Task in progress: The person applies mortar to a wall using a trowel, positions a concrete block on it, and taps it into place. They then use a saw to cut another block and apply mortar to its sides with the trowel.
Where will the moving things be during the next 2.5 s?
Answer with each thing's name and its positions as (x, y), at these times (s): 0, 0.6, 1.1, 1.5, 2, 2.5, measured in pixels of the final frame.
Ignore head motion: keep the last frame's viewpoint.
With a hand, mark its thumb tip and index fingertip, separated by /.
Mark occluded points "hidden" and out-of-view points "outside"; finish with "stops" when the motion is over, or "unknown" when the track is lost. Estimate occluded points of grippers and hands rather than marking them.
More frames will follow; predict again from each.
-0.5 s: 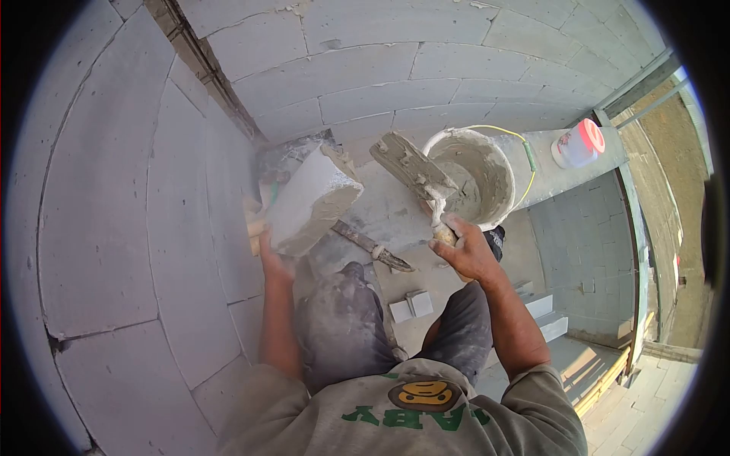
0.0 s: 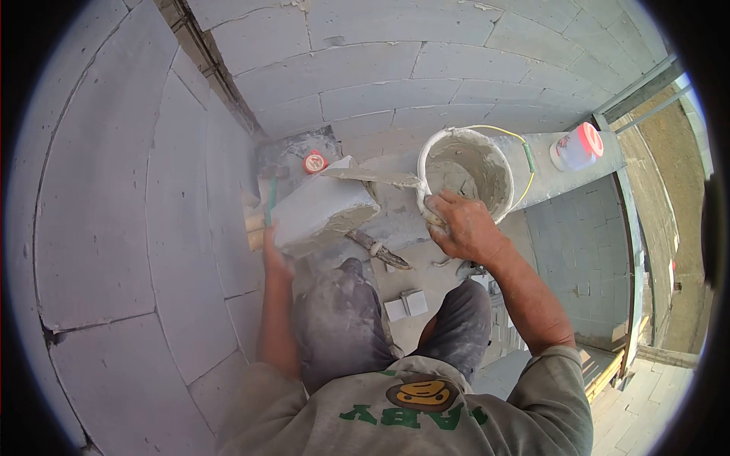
white concrete block: (323, 210) (318, 202) (319, 201) (306, 200) (300, 196) (311, 189)
wooden-handled mortar trowel: (399, 182) (422, 184) (397, 195) (384, 202) (407, 186) (387, 203)
left hand: (272, 222)/(283, 214) (266, 223)/(277, 213) (276, 222)/(281, 216) (269, 221)/(274, 218) (254, 225)/(273, 210) (272, 215)/(298, 209)
right hand: (437, 227)/(434, 205) (416, 231)/(423, 221) (388, 243)/(404, 231) (389, 259)/(401, 241) (397, 253)/(409, 232) (393, 246)/(403, 229)

